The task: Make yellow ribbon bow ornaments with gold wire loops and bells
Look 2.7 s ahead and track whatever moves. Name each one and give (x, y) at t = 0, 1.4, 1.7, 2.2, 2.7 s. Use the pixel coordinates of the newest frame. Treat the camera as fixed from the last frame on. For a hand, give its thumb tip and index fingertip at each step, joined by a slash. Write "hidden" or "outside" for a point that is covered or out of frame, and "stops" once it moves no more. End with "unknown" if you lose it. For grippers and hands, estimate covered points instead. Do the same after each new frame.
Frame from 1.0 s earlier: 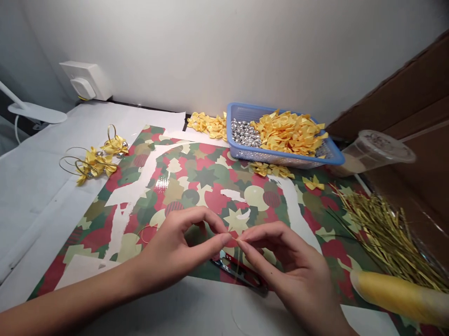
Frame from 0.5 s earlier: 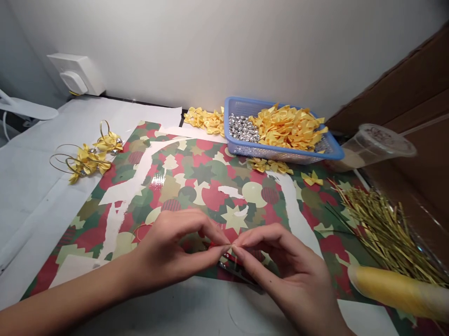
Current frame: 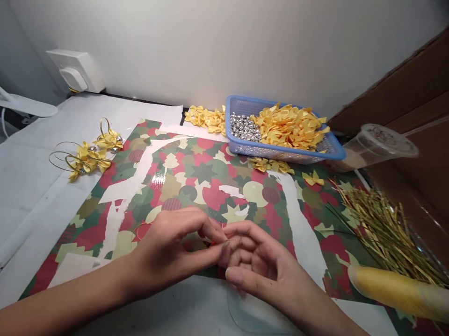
thin yellow thread: (227, 250) (234, 263) (231, 257) (230, 277) (229, 283)
left hand: (220, 244)/(218, 253) (209, 222)/(209, 224) (229, 251)/(228, 249) (219, 248)/(214, 274) (220, 256)/(210, 287)
right hand: (227, 271)/(221, 238) (242, 231)/(244, 245) (234, 244)/(237, 258) (230, 255)/(234, 270) (230, 267)/(230, 279)

